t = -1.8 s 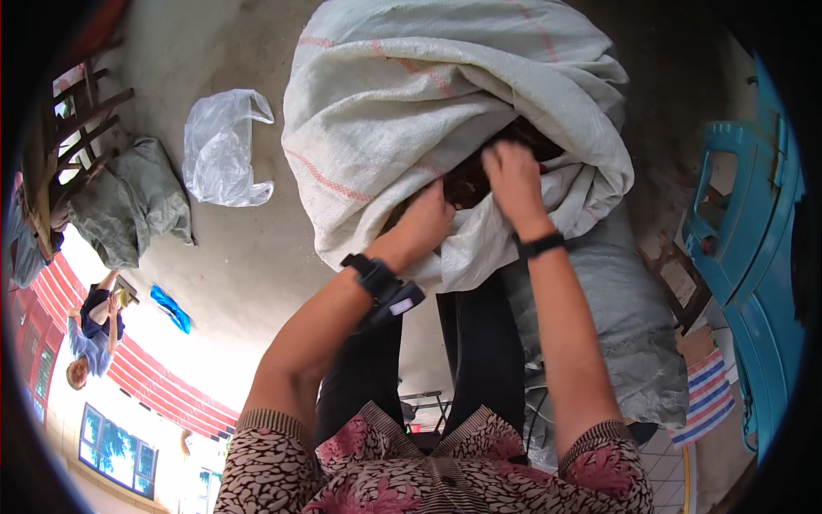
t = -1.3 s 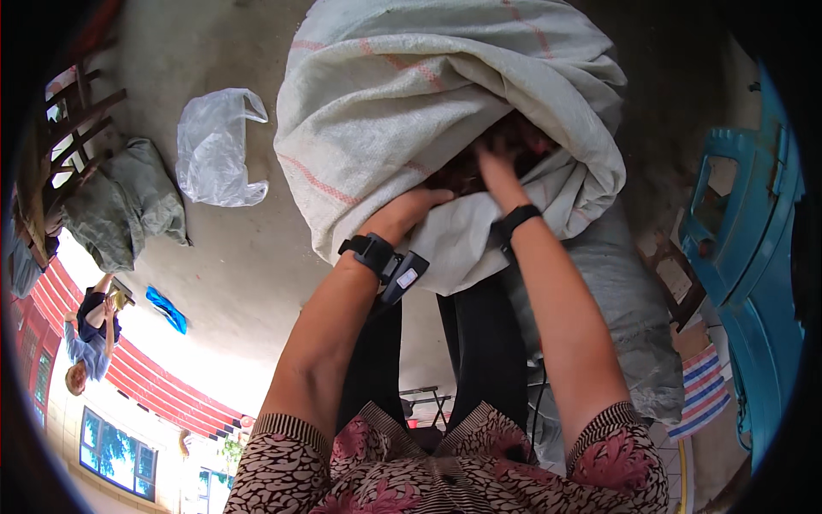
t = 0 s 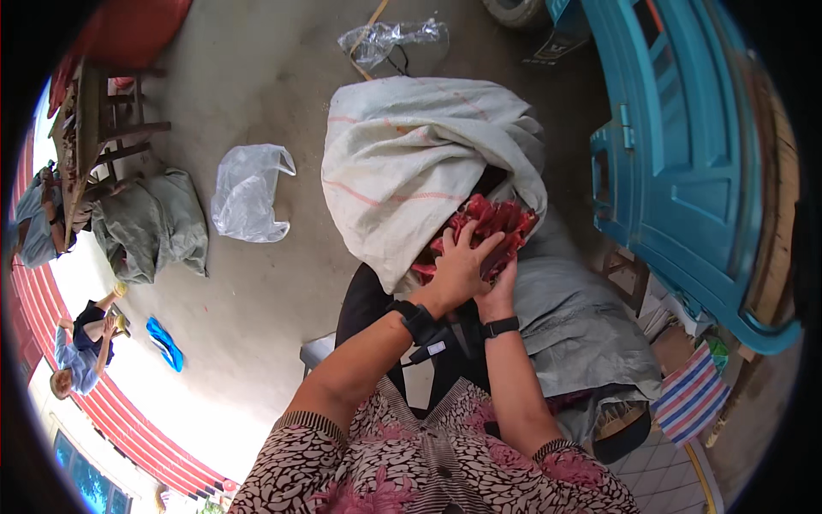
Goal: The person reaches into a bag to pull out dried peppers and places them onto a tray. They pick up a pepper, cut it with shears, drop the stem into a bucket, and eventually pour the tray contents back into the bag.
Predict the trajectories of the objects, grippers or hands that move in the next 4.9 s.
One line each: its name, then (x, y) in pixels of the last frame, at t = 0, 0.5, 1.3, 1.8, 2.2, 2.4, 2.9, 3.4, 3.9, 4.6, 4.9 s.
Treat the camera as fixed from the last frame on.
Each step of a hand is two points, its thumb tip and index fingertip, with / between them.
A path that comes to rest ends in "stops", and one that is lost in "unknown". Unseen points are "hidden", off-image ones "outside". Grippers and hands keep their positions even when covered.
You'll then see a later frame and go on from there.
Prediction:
white woven sack with red stripes: (430, 173) (430, 173) (430, 173) (430, 173) (430, 173) (430, 173) (426, 181) (422, 191) (416, 195) (403, 198) (406, 191)
bunch of dried red peppers: (485, 231) (548, 229) hidden (793, 266) (795, 285) stops
left hand: (483, 285)/(504, 234) (525, 324)/(580, 265) unknown
right hand: (514, 246)/(494, 229) (586, 263)/(568, 227) unknown

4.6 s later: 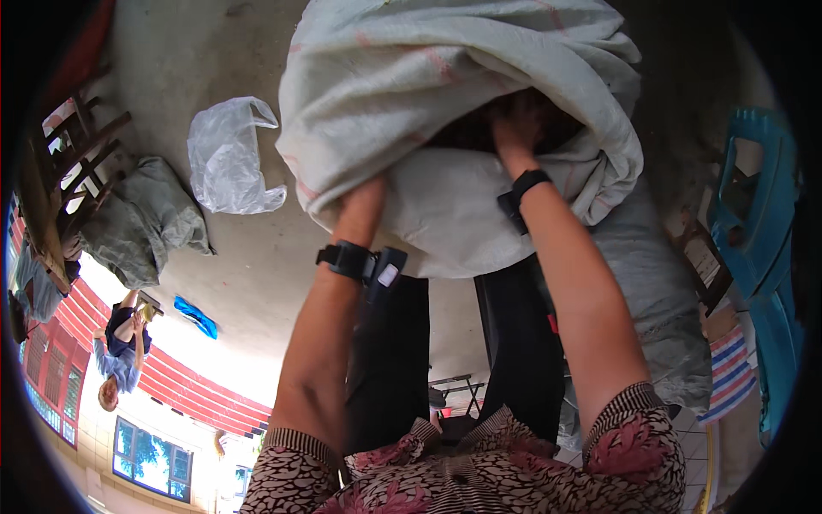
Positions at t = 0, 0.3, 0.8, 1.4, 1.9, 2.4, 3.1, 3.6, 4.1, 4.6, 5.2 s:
white woven sack with red stripes: (459, 135) (467, 124) (464, 127) (473, 129) (500, 103) (507, 126) (497, 260) stops
bunch of dried red peppers: hidden hidden hidden hidden hidden (603, 222) (644, 372) hidden hidden hidden hidden
left hand: (408, 158)/(391, 131) (431, 145)/(407, 118) (448, 159)/(425, 134) (467, 161)/(453, 149) (553, 192)/(538, 156) (588, 256)/(579, 204) (643, 393)/(685, 370) unknown
right hand: (515, 109)/(544, 95) (531, 91)/(568, 91) (488, 116)/(506, 94) (478, 139)/(482, 123) (584, 127)/(545, 106) (603, 225)/(580, 196) unknown

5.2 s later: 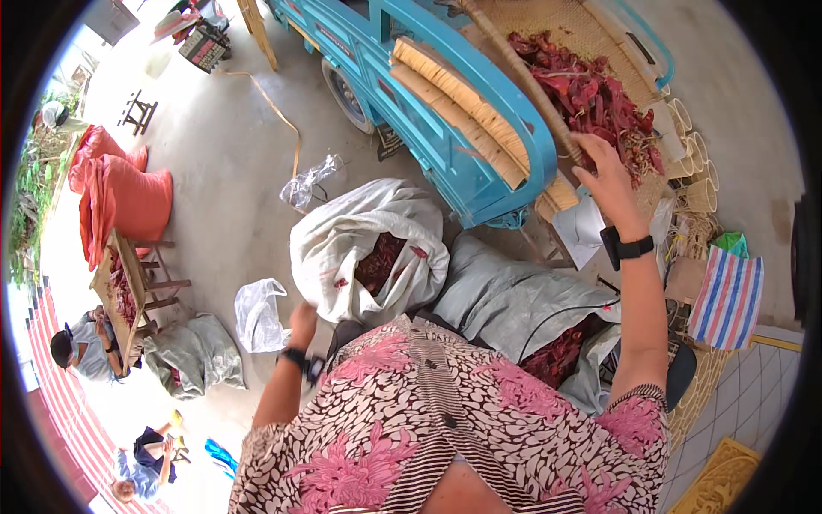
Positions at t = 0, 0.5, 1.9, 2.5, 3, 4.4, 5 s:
dried red pepper: (419, 252) (419, 252) (419, 252) (377, 273) (303, 283) hidden hidden
dried red pepper: (340, 281) (340, 281) (340, 281) (340, 281) (340, 281) (426, 342) hidden
left hand: (313, 309)/(313, 309) (317, 404)/(320, 400) (374, 407)/(354, 379) (371, 408)/(351, 381) (368, 405)/(346, 379) (289, 371)/(287, 365) (308, 361)/(311, 355)
right hand: (575, 172)/(573, 139) (592, 148)/(593, 131) (425, 252)/(425, 246) (410, 283)/(409, 277) (351, 301)/(351, 296) (432, 348)/(430, 349) (426, 468)/(423, 466)

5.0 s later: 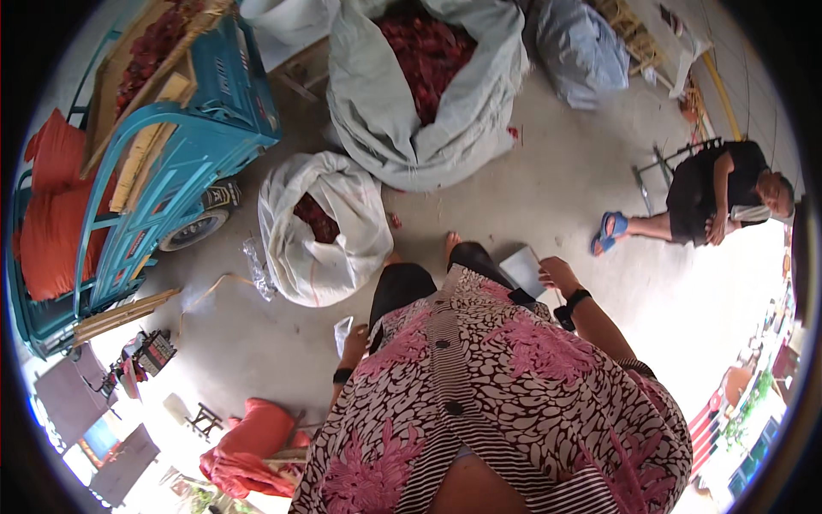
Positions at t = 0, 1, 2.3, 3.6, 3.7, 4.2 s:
dried red pepper: (394, 221) (378, 188) (418, 241) (539, 314) (550, 307) (604, 270)
left hand: (369, 333)/(368, 326) (386, 333)/(379, 319) (393, 326)/(389, 319) (353, 273)/(353, 271) (353, 274)/(350, 272) (404, 252)/(408, 241)
right hand: (542, 261)/(540, 262) (394, 211)/(386, 195) (432, 249)/(433, 247) (530, 318)/(531, 314) (534, 337)/(535, 330) (592, 285)/(592, 279)

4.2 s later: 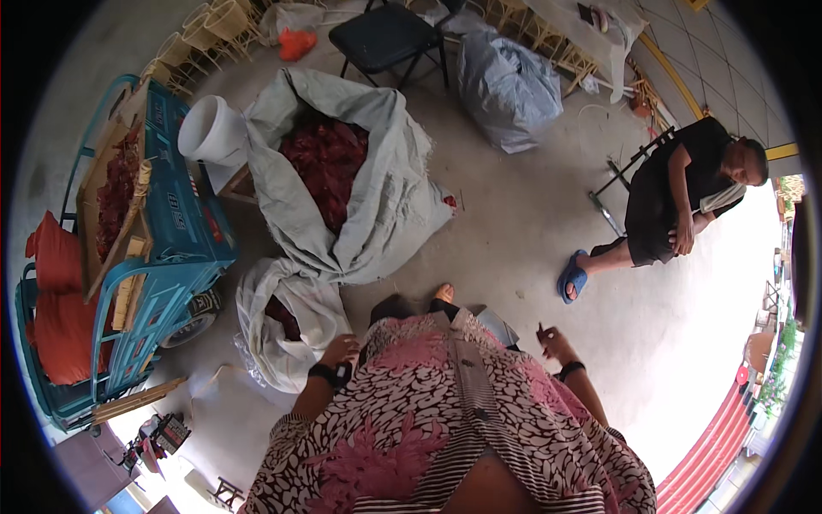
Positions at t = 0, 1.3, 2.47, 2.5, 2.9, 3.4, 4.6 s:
large grey-green sack of peppers: (340, 177) (340, 177) (342, 165) (340, 166) (321, 160) (326, 174) (298, 147)
dried red pepper: (541, 334) hidden (385, 27) (379, 28) (321, 32) (254, 45) (131, 132)
left hand: (354, 347)/(357, 337) (383, 187)/(407, 190) (389, 129)/(378, 135) (396, 128)/(386, 133) (331, 124)/(328, 150) (262, 189)/(266, 203) (279, 114)/(273, 125)
right hand: (543, 345)/(544, 339) (582, 160)/(579, 153) (393, 27)/(383, 29) (387, 28)/(377, 30) (330, 47)/(321, 51) (260, 41)/(254, 50) (136, 126)/(133, 127)

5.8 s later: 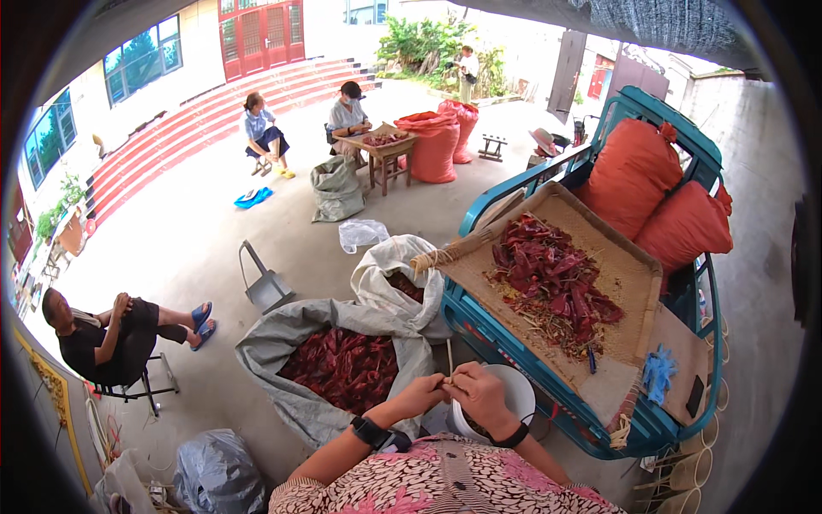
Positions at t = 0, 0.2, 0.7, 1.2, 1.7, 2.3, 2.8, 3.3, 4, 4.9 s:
dried red pepper: (448, 383) (451, 380) (459, 372) (451, 371) (464, 375) (462, 381) (452, 390) (369, 373) hidden hidden
pale pepper stem: (450, 357) (456, 355) (453, 353) (461, 340) (481, 344) (492, 354) (513, 363) (515, 398) hidden hidden
left hand: (449, 394)/(447, 389) (453, 392)/(450, 395) (461, 377)/(455, 381) (449, 360)/(464, 368) (462, 374)/(465, 381) (460, 373)/(464, 377) (448, 385)/(455, 389) (367, 377)/(371, 367) (386, 412)/(394, 399) (440, 437)/(441, 423)
right hand: (449, 386)/(455, 382) (450, 379)/(458, 379) (468, 357)/(465, 364) (470, 351)/(461, 359) (467, 373)/(470, 371) (474, 376)/(469, 374) (504, 372)/(496, 374) (498, 407)/(503, 408) (533, 380)/(535, 375) (614, 323)/(617, 316)

